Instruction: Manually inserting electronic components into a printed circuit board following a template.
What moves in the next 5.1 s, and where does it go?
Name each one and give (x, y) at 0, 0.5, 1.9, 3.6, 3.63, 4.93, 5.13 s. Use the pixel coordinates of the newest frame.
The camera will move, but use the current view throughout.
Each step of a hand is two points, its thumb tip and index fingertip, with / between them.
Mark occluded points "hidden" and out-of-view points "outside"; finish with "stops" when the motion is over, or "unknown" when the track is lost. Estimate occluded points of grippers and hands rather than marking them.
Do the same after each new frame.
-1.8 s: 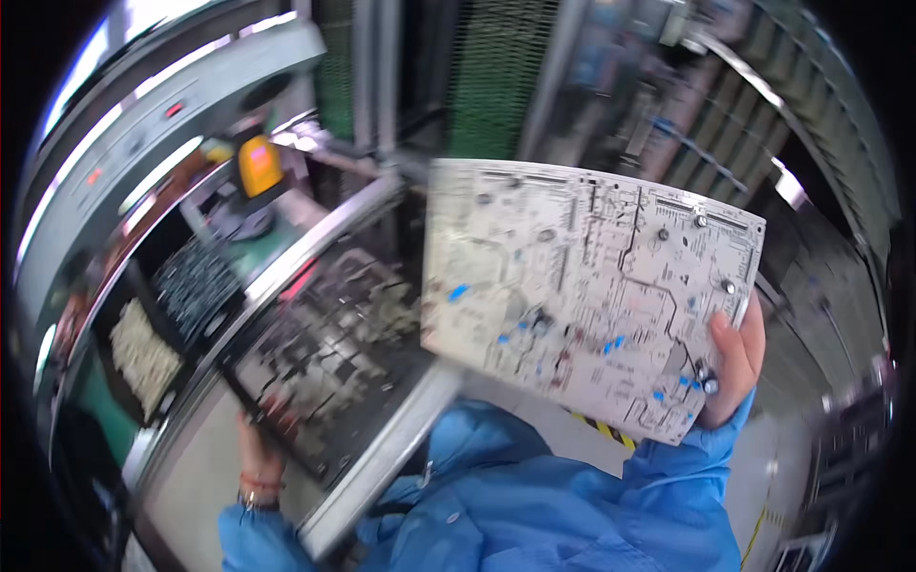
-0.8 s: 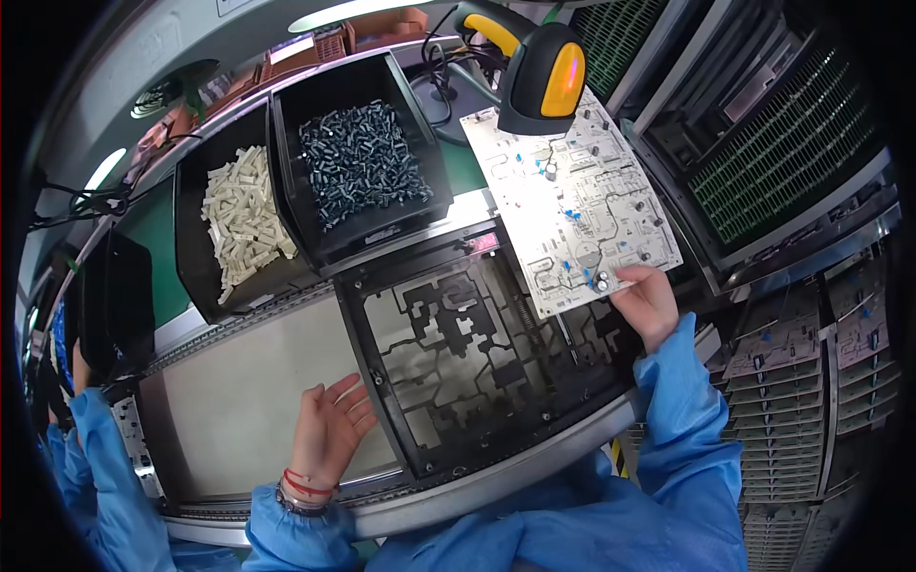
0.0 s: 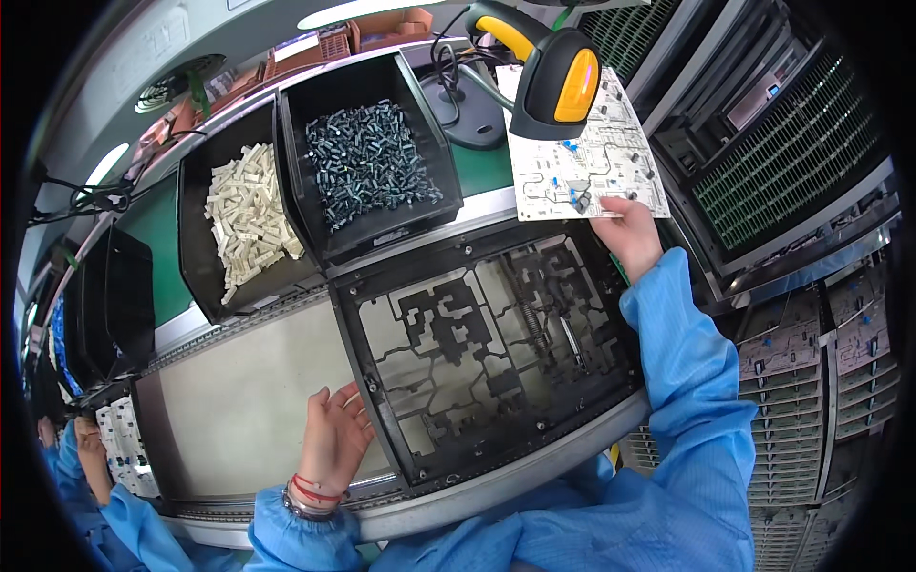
white printed circuit board: (587, 150) (573, 158) (538, 330) (513, 351) (514, 349) (502, 344) (502, 344)
left hand: (325, 387)/(366, 384) (326, 391)/(377, 388) (341, 377)/(375, 363) (431, 491)/(454, 440) (428, 489)/(452, 438) (380, 343)/(393, 302) (364, 373)/(374, 332)
right hand: (593, 221)/(602, 202) (595, 207)/(584, 178) (625, 266)/(604, 255) (603, 387)/(589, 364) (629, 372)/(616, 344) (496, 266)/(477, 253) (569, 222)/(562, 203)

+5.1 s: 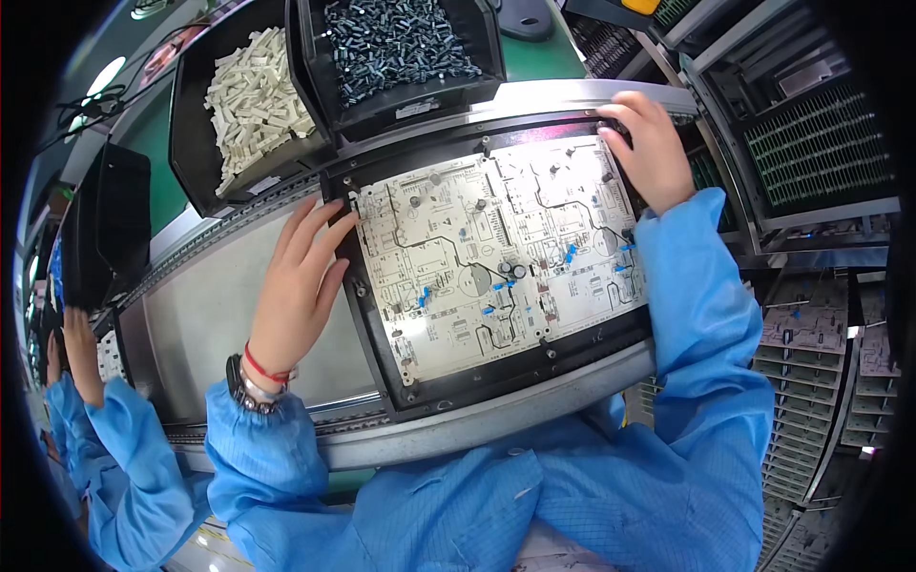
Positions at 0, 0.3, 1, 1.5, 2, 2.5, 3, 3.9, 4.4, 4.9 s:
white pin connector: hidden hidden hidden (250, 142) (355, 275) (376, 285) (387, 284) (391, 278) (450, 292) (480, 264)
small dark capacitor: hidden hidden hidden hidden hidden (437, 341) (444, 341) (414, 371) stops
left hand: (337, 265)/(351, 218) (345, 287)/(342, 229) (257, 146)/(265, 140) (262, 155)/(262, 114) (358, 282)/(367, 255) (379, 300)/(395, 261) (368, 286)/(388, 253) (393, 295)/(409, 258) (463, 305)/(466, 262) (457, 289)/(480, 241)
right hand: (600, 130)/(593, 106) (604, 134)/(610, 130) (411, 70)/(402, 60) (425, 52)/(421, 45) (493, 309)/(464, 314) (485, 311)/(452, 315) (486, 323)/(463, 317) (501, 250)/(465, 230) (456, 50)/(463, 40) (456, 11)/(461, 7)

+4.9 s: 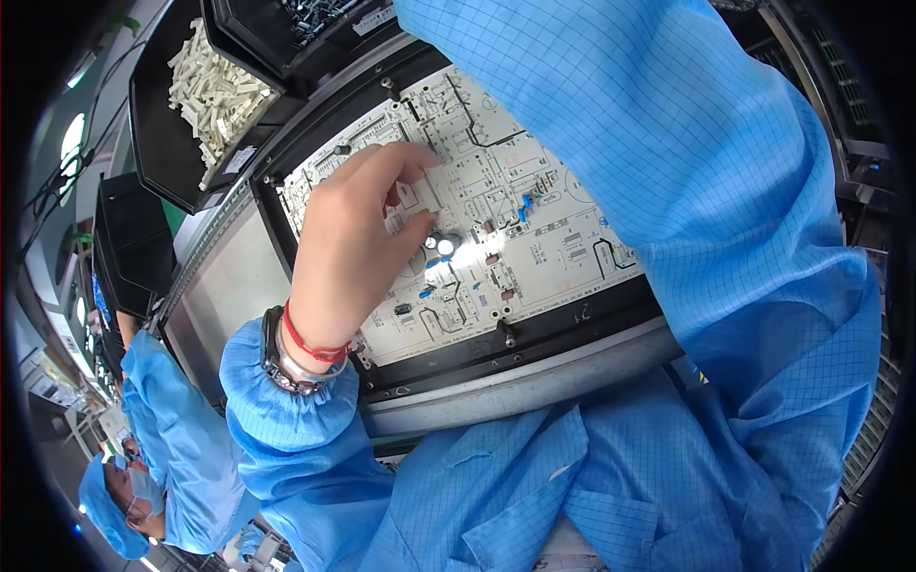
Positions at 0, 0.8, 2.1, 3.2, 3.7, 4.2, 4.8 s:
white pin connector: (426, 190) (407, 170) (407, 149) (407, 149) hidden hidden hidden
white pin connector: hidden hidden hidden (349, 177) (530, 138) (543, 87) hidden
small dark capacitor: hidden hidden (562, 118) (536, 209) (539, 197) stops
left hand: (420, 221)/(427, 166) (402, 206)/(413, 155) (245, 108)/(247, 96) (332, 159)/(351, 142) (520, 169)/(532, 114) (535, 123)/(548, 58) (528, 118)/(560, 46)
right hand: outside outside (577, 132)/(565, 123) (549, 206)/(547, 194) (604, 60)/(589, 38) outside (651, 12)/outside

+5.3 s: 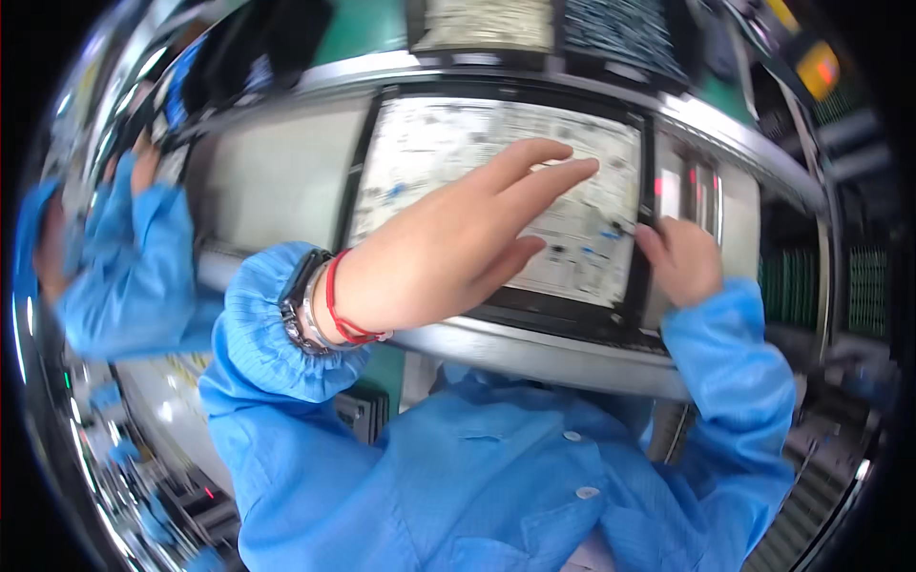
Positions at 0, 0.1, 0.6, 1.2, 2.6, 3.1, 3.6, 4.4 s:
white printed circuit board: (501, 193) (494, 191) (455, 121) stops
black cutout carrier tray: (501, 200) (490, 199) (456, 128) stops
black cutout carrier tray: hidden hidden (376, 374) (388, 403) (769, 203) (862, 254) (783, 203) (723, 253)
left hand: (522, 240)/(590, 164) (428, 232)/(454, 155) (326, 344)/(317, 347) (333, 360)/(321, 358) (679, 108)/(660, 107) unknown
right hand: (644, 224)/(660, 243) (620, 222)/(643, 245) (574, 187)/(572, 190) (597, 194)/(589, 195) (854, 337)/(849, 300) unknown

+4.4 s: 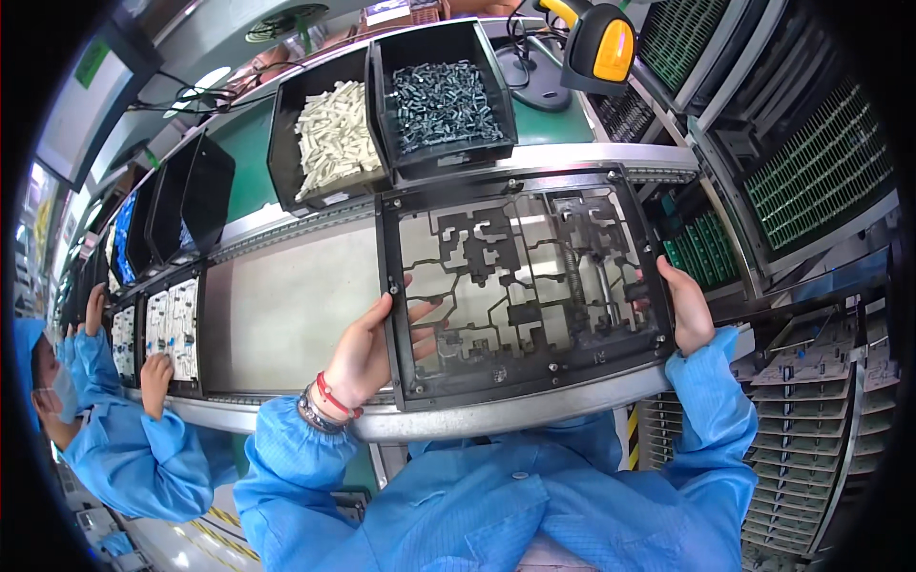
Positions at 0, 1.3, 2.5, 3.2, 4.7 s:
black cutout carrier tray: (522, 283) (559, 271) stops
left hand: (385, 295)/(410, 279) (420, 275)/(453, 278) unknown

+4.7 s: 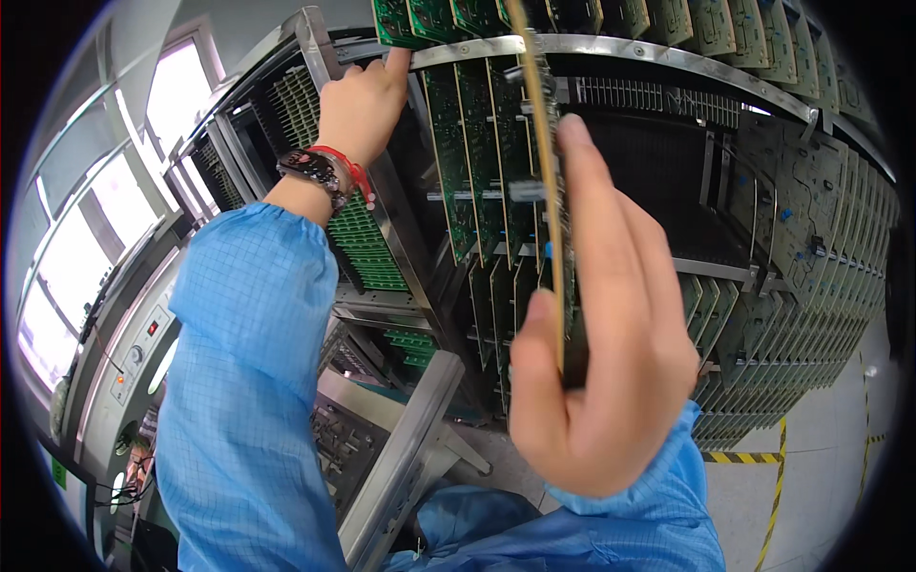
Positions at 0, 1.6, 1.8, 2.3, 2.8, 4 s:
white printed circuit board: (547, 186) (330, 345) (297, 357) (311, 329) stops
left hand: (396, 84)/(400, 55) outside unknown
right hand: (565, 313)/(571, 159) (383, 327)/(379, 320) (350, 367)/(337, 347) (350, 338)/(348, 323) (345, 346)/(342, 333) (350, 353)/(351, 333)

